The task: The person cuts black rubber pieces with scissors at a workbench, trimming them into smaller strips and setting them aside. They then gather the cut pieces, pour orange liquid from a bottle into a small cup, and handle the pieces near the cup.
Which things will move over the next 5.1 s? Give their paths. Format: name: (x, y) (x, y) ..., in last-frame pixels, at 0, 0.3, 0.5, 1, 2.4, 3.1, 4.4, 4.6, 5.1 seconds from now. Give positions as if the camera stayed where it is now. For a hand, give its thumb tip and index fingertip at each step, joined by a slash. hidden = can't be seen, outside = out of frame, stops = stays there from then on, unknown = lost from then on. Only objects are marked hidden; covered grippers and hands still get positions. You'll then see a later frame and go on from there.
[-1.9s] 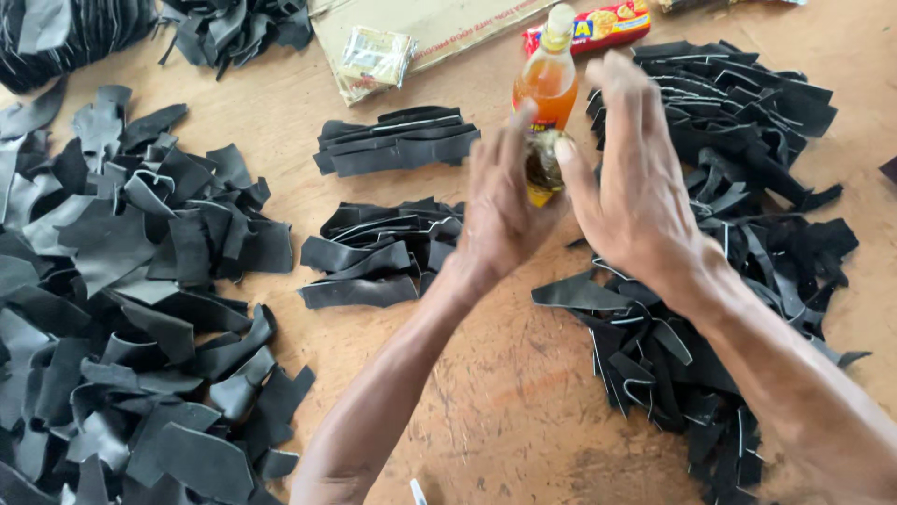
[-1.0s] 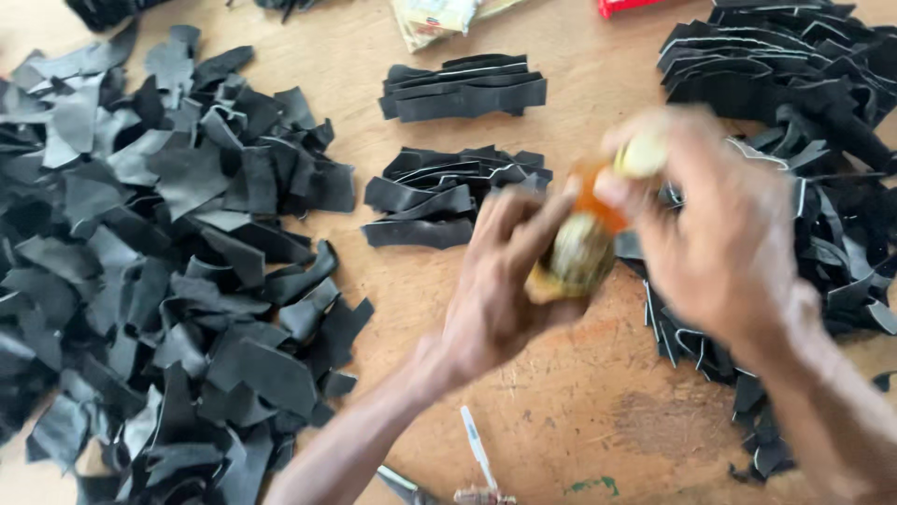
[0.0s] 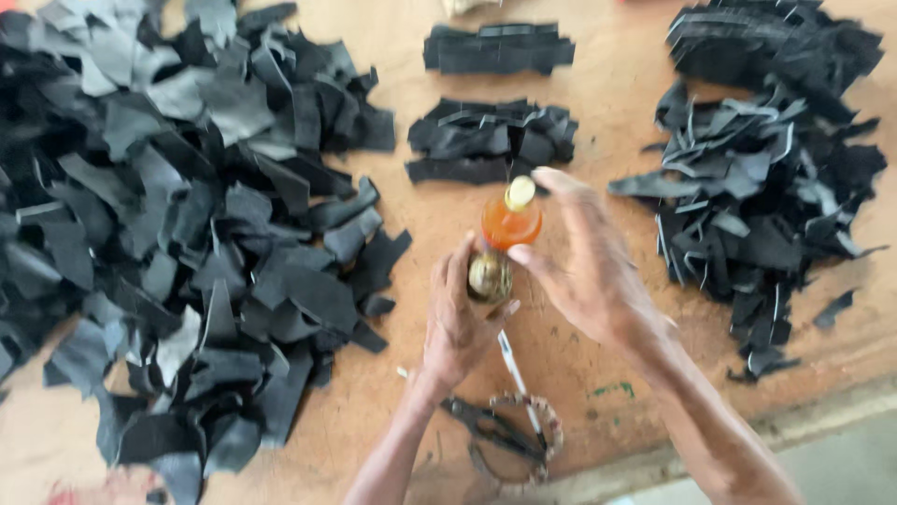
small glass jar: (488, 288) (488, 289) (488, 289) (488, 289) (488, 289) (488, 289) (497, 345) (499, 347) (506, 347)
crusty yellow jar lid: (489, 275) (485, 280) (485, 280) (485, 280) (485, 280) (485, 280) (516, 334) (502, 347) (509, 351)
scissors with wrapped handles: (502, 429) (502, 429) (480, 430) (490, 436) (767, 349) (822, 319) (760, 312) stops
white pen: (514, 370) (514, 370) (514, 370) (513, 348) (688, 284) hidden (764, 257) stops
pile of thin black rubber offcuts: (757, 210) (757, 210) (757, 210) (757, 210) (775, 199) (807, 179) (661, 144) stops
left hand: (515, 304)/(469, 230) (450, 334)/(414, 293) (416, 377)/(402, 353) (477, 435)/(446, 391) (671, 266)/(651, 205) (743, 258)/(738, 203) (524, 369)/(500, 317) (521, 361)/(508, 320) (389, 400)/(343, 363)
right hand: (517, 246)/(541, 174) (535, 376)/(547, 338) (509, 453)/(510, 415) (522, 373)/(526, 353) (682, 293)/(707, 255) (741, 262)/(751, 230) (494, 322)/(497, 310) (476, 345)/(479, 315) (375, 394)/(369, 300)

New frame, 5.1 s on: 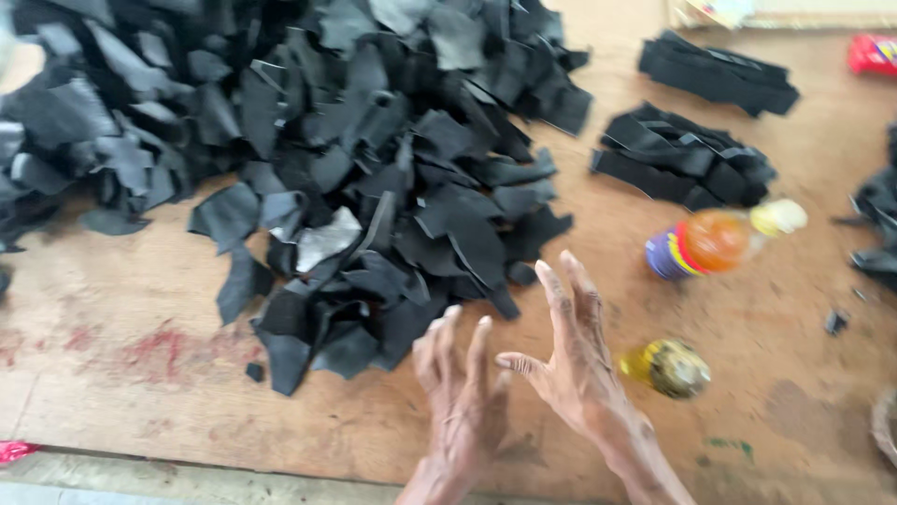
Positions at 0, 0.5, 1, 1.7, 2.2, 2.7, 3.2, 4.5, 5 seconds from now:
glass bottle of orange liquid: (709, 243) (709, 243) (709, 243) (709, 243) (709, 243) (709, 243) (700, 250) (748, 307) (748, 307)
cream bottle stopper: (785, 216) (785, 216) (785, 216) (785, 216) (785, 216) (785, 216) (769, 230) (844, 304) (844, 304)
large heap of black rubber pieces: (343, 147) (317, 149) (301, 138) (310, 123) stops
left hand: (505, 369)/(487, 315) (400, 285)/(410, 234) (371, 246)/(358, 197) (450, 279)/(435, 224) (348, 325)/(273, 307) (577, 302)/(573, 225) (690, 217)/(697, 128) (675, 230)/(707, 113) (700, 221)/(702, 131)
right hand: (503, 358)/(547, 265) (428, 266)/(410, 193) (387, 207)/(377, 131) (475, 228)/(507, 172) (450, 281)/(471, 227) (644, 403)/(660, 362) (651, 274)/(732, 201) (704, 230)/(743, 129) (699, 234)/(721, 138)

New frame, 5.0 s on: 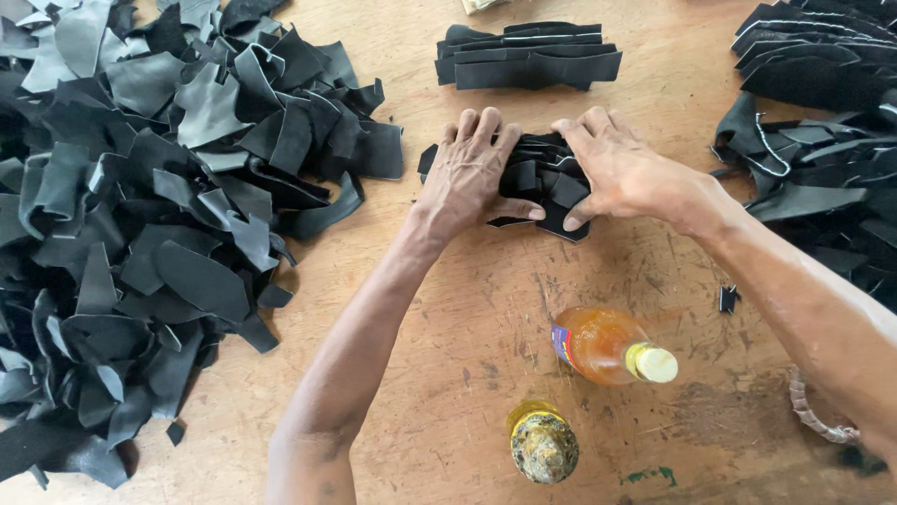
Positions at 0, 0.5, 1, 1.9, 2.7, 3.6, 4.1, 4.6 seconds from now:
small glass jar: (533, 424) (533, 424) (533, 424) (533, 424) (533, 424) (536, 445) (538, 457) outside
crusty yellow jar lid: (544, 449) (544, 449) (544, 449) (544, 449) (544, 449) (547, 460) (548, 467) outside
bundle of black rubber strips: (526, 180) (514, 186) (452, 238) (357, 408) (343, 413) (344, 445) stops
small black rubber piece: hidden hidden hidden (515, 243) (495, 261) hidden hidden hidden
left hand: (552, 228)/(522, 125) (548, 221)/(501, 155) (480, 261)/(427, 224) (402, 416)/(315, 392) (411, 433)/(360, 388) (439, 450)/(404, 408) (575, 492)/(552, 417) outside
right hand: (566, 232)/(551, 119) (559, 230)/(523, 148) (513, 260)/(455, 201) (422, 382)/(340, 367) (524, 254)/(519, 249) (458, 462)/(403, 440) outside/(513, 434) outside

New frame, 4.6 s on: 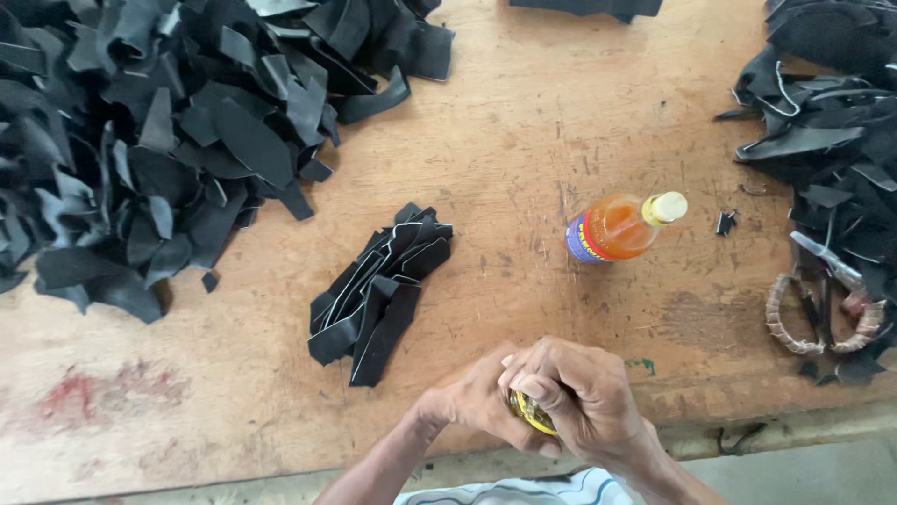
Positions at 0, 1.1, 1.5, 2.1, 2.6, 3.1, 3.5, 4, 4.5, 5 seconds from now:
glass bottle of orange liquid: (612, 230) (612, 230) (612, 230) (605, 181) (548, 202) (463, 326) (475, 382) (458, 406) (441, 404) (439, 402)
small glass jar: (527, 411) (521, 317) stops
crusty yellow jar lid: (535, 404) (655, 333) (674, 329) stops
cream bottle stopper: (669, 208) (669, 208) (669, 208) (670, 145) (677, 110) (502, 286) (519, 318) (730, 233) (586, 256) (561, 278)
left hand: (539, 449)/(544, 399) (544, 354)/(539, 278) (497, 323)/(497, 257) (622, 225)/(611, 132) (578, 242)/(570, 132) (476, 337)/(477, 266) (498, 413)/(486, 323) (488, 440)/(484, 352) (486, 376)/(482, 329) (488, 358)/(482, 325)
right hand: (528, 382)/(541, 394) (629, 320)/(644, 296) (736, 207)/(769, 180) (617, 169)/(615, 141) (623, 146)/(661, 132) (492, 266)/(535, 276) (506, 312)/(541, 324) (738, 251)/(695, 226) (588, 267)/(583, 240) (565, 285)/(563, 262)

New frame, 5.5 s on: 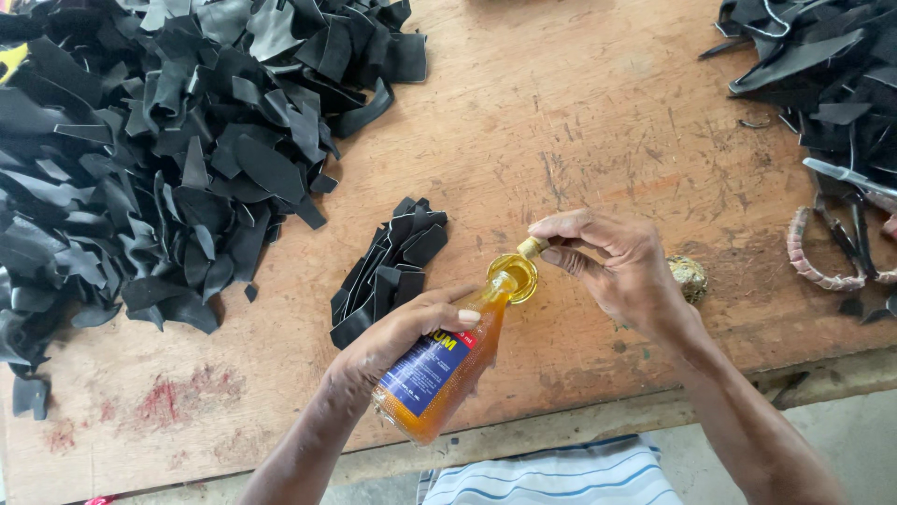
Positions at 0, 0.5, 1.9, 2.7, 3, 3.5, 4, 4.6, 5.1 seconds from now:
glass bottle of orange liquid: (440, 366) (438, 365) (437, 368) (435, 370) (436, 371) (439, 371) (433, 376) (429, 377) (427, 271)
cream bottle stopper: (531, 247) (530, 249) (525, 255) (517, 265) (517, 265) (517, 266) (514, 275) (514, 273) (434, 159)
left hand: (471, 315)/(496, 299) (470, 314)/(494, 299) (473, 318)/(488, 300) (472, 319)/(489, 300) (471, 322)/(480, 300) (475, 320)/(488, 302) (471, 333)/(494, 304) (470, 341)/(492, 300) (434, 289)/(451, 198)
right hand: (548, 258)/(535, 235) (546, 260)/(532, 236) (543, 262)/(528, 242) (533, 271)/(517, 254) (533, 271)/(517, 254) (534, 273)/(516, 255) (535, 276)/(513, 265) (518, 274)/(506, 264) (544, 219)/(523, 181)

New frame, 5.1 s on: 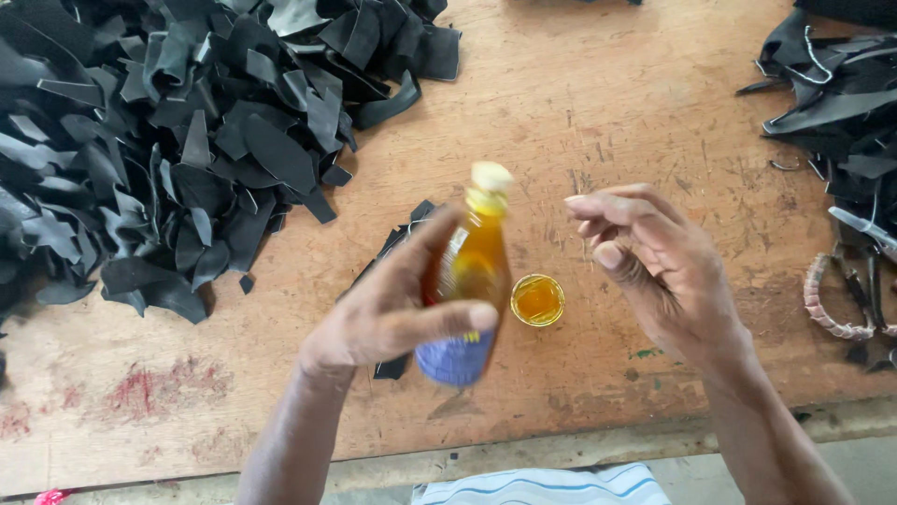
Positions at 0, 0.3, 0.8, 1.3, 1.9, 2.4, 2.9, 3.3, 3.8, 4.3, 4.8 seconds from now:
glass bottle of orange liquid: (462, 292) (372, 183) (370, 141) (367, 148) stops
small glass jar: (537, 300) (537, 300) (537, 300) (537, 300) (541, 297) (544, 299) (545, 301) (531, 296) (535, 316) (528, 325) (529, 305)
cream bottle stopper: (491, 178) (307, 128) (341, 105) (330, 104) stops
left hand: (481, 319)/(491, 215) (409, 189)/(346, 141) (412, 150)/(346, 103) (511, 332)/(484, 258) (544, 317)/(534, 267) (548, 320)/(536, 271) (562, 324)/(533, 264) (543, 306)/(525, 263) (537, 326)/(537, 288) (547, 343)/(524, 297) (548, 327)/(516, 264)
right hand: (596, 252)/(573, 208) (562, 263)/(545, 220) (530, 255)/(517, 231) (557, 322)/(549, 296) (540, 329)/(544, 322) (628, 155)/(632, 163) unknown

